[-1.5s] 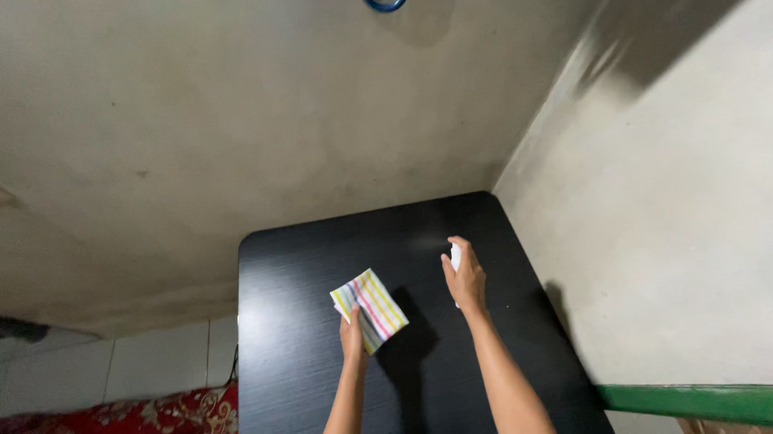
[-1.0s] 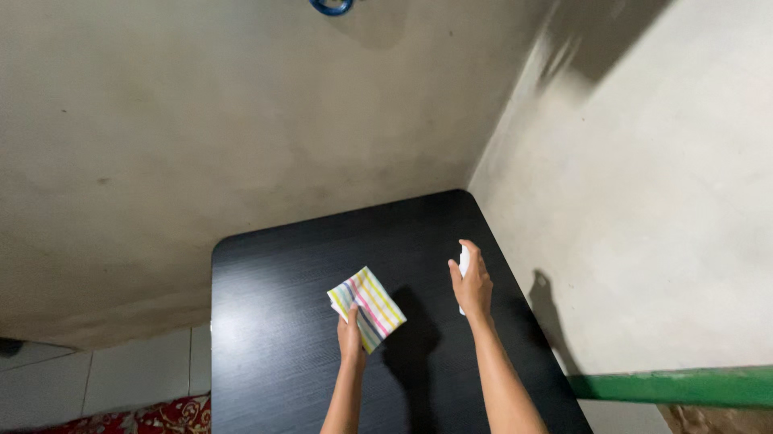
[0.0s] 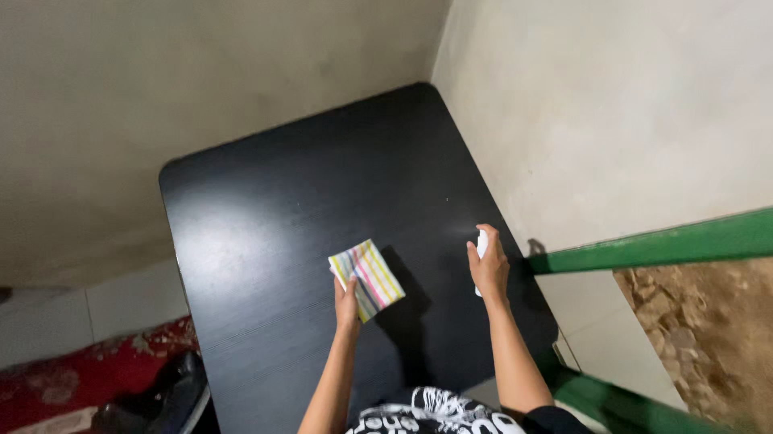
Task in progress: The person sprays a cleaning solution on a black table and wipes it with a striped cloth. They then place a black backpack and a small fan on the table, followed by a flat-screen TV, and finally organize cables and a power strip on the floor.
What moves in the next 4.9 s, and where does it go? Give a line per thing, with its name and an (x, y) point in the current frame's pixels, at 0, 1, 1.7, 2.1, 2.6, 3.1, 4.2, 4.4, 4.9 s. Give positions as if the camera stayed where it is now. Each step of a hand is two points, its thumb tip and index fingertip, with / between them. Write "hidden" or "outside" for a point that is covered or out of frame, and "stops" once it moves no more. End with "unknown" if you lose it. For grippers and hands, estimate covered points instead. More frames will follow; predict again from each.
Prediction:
striped cloth: (367, 280) (390, 257) (338, 159) (339, 131) (423, 103) (323, 132) (361, 130) (430, 112) (315, 156)
small white spray bottle: (481, 257) (328, 277) (313, 163) (324, 136) (336, 138) (307, 141) (315, 154) (326, 156) (300, 165)
left hand: (352, 277)/(342, 266) (341, 281)/(329, 268) (324, 167)/(303, 156) (337, 141)/(307, 129) (345, 144)/(322, 127) (321, 148)/(307, 139) (327, 159)/(302, 137) (337, 160)/(327, 156) (314, 167)/(301, 163)
right hand: (468, 242)/(481, 224) (380, 268)/(374, 242) (329, 170)/(318, 150) (333, 141)/(327, 113) (409, 98)/(418, 81) (327, 146)/(308, 125) (352, 134)/(349, 114) (419, 113)/(425, 96) (312, 170)/(310, 148)

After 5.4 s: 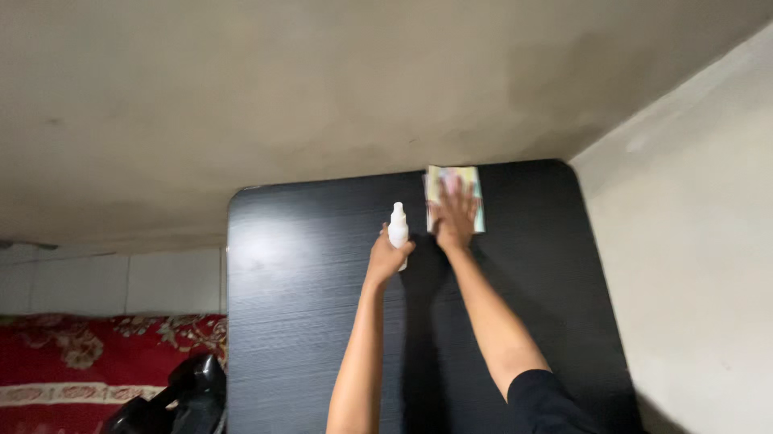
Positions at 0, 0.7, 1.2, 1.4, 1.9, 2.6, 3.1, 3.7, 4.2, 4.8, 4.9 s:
striped cloth: (454, 199) (314, 229) (256, 229) (245, 266) (452, 269) (512, 265) (473, 314) (590, 332) (592, 353) outside (488, 422)
small white spray bottle: (399, 234) (262, 258) (243, 269) (241, 282) (312, 306) (420, 322) (466, 335) (504, 360) (509, 421) outside outside
left hand: (411, 246)/(398, 230) (277, 267)/(260, 252) (260, 270)/(239, 251) (255, 289)/(230, 272) (321, 318)/(309, 296) (429, 338)/(403, 297) (480, 347)/(456, 311) (512, 377)/(493, 338) outside/(502, 399) outside/(467, 428) outside
right hand: (430, 204)/(441, 179) (302, 244)/(301, 224) (242, 249)/(234, 221) (238, 291)/(221, 263) (431, 264)/(443, 240) (489, 269)/(497, 245) (462, 323)/(463, 297) (565, 342)/(573, 318) (570, 361)/(583, 337) outside outside/(476, 422)

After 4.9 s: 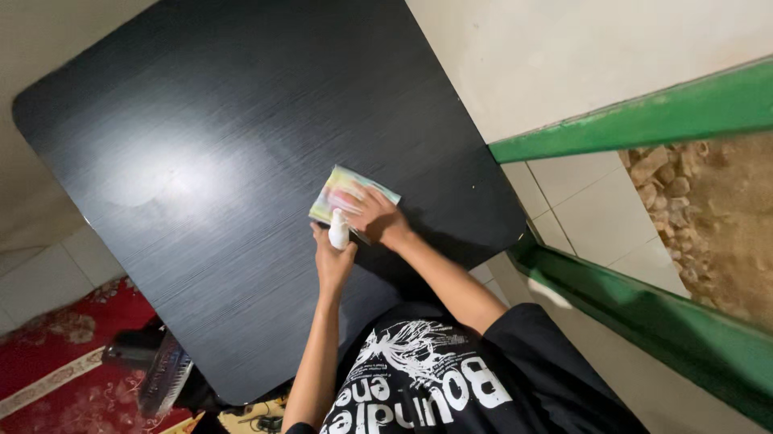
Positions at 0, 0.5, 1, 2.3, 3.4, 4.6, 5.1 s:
striped cloth: (353, 203) (431, 226) (509, 214) (261, 356) (217, 343) (305, 359) (255, 361)
small white spray bottle: (338, 234) (385, 245) (389, 240) (231, 384) (235, 395) (227, 392) (220, 396)
left hand: (354, 243)/(332, 223) (391, 260)/(382, 245) (398, 257)/(387, 236) (247, 378)/(221, 378) (248, 387)/(239, 385) (244, 388)/(216, 379) (236, 391)/(223, 383)
right hand: (353, 219)/(342, 207) (415, 236)/(415, 217) (491, 219)/(503, 197) (271, 377)/(251, 367) (226, 366)/(201, 355) (313, 372)/(296, 371) (274, 372)/(247, 375)

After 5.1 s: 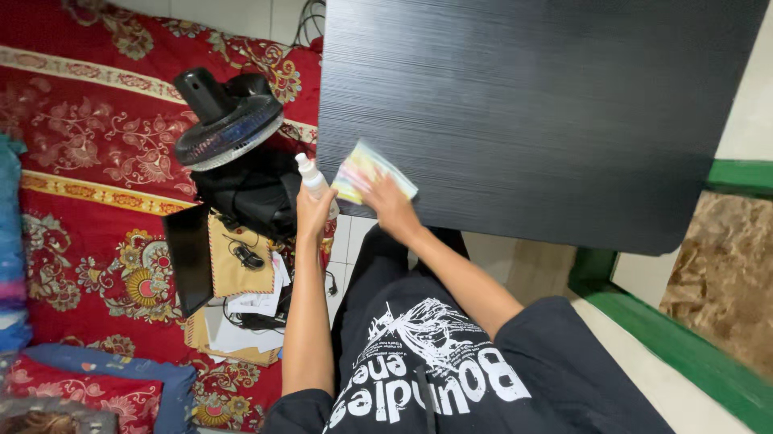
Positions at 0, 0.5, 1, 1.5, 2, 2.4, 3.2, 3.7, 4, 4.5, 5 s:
striped cloth: (373, 177) (460, 96) (387, 75) (515, 58) (359, 26) outside outside outside outside outside outside
small white spray bottle: (315, 183) (317, 133) (307, 93) (315, 52) (304, 40) outside outside outside outside outside outside
left hand: (335, 190)/(323, 176) (332, 145)/(324, 133) (324, 109)/(317, 87) (328, 65)/(325, 52) (322, 53)/(322, 57) (336, 10)/(334, 8) outside outside outside outside outside
right hand: (380, 200)/(359, 183) (469, 123)/(463, 100) (364, 91)/(381, 45) (493, 65)/(521, 38) (347, 45)/(344, 17) outside outside outside outside outside outside

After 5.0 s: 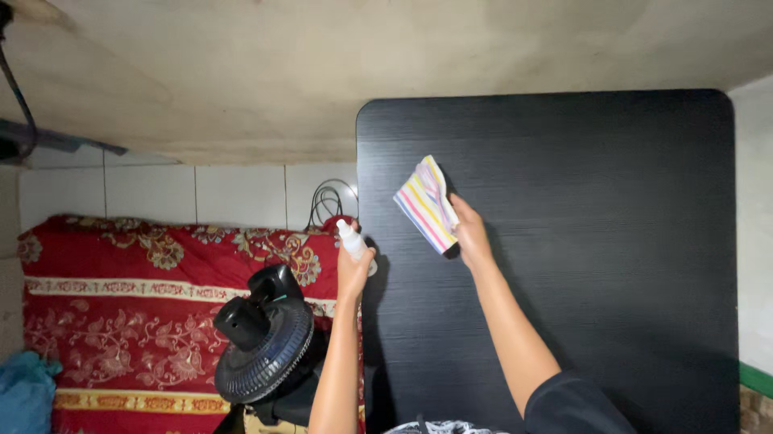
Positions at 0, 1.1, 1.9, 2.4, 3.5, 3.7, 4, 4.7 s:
striped cloth: (429, 205) (397, 198) (422, 331) (420, 352) (405, 371) (366, 406) outside outside
small white spray bottle: (355, 246) (353, 236) (386, 288) (463, 345) (493, 378) (460, 385) (435, 420) outside
left hand: (372, 251)/(356, 225) (372, 243)/(349, 214) (397, 298)/(381, 282) (459, 359)/(453, 336) (400, 379)/(400, 367) (364, 413)/(347, 400) outside/(322, 418) outside/(313, 431)
right hand: (455, 208)/(449, 189) (380, 199)/(383, 179) (415, 332)/(412, 313) (455, 356)/(471, 321) (478, 369)/(488, 344) (443, 382)/(449, 357) (422, 421)/(418, 400) outside

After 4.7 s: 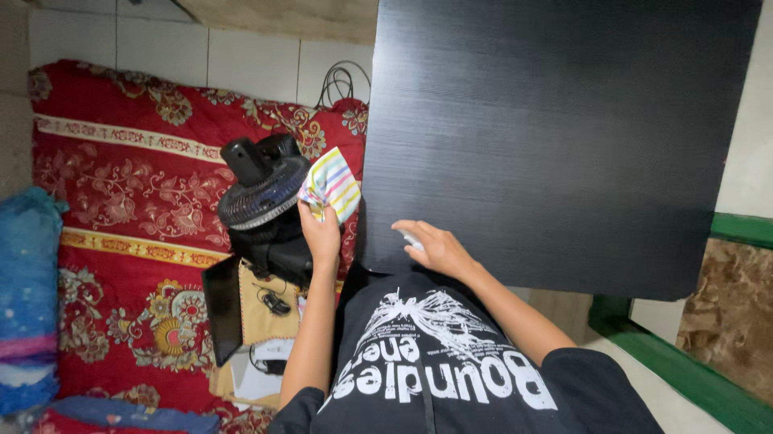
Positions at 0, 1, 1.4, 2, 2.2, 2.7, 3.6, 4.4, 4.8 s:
striped cloth: (330, 186) (394, 245) (444, 236) (441, 236) (398, 254) (356, 276) (455, 239) (549, 245) (536, 218)
small white spray bottle: (414, 244) (529, 282) (567, 292) (522, 300) (476, 297) (432, 274) (576, 281) (625, 324) (597, 286)
left hand: (328, 205)/(311, 187) (390, 260)/(371, 245) (434, 252)/(418, 235) (430, 253)/(414, 235) (392, 268)/(374, 255) (360, 290)/(339, 282) (444, 253)/(431, 232) (526, 253)/(523, 240) (507, 222)/(499, 201)
right hand: (407, 249)/(397, 226) (513, 283)/(518, 259) (552, 282)/(567, 264) (508, 303)/(510, 281) (465, 303)/(461, 282) (422, 279)/(415, 261) (561, 267)/(583, 251) (613, 309)/(641, 299) (589, 268)/(623, 247)

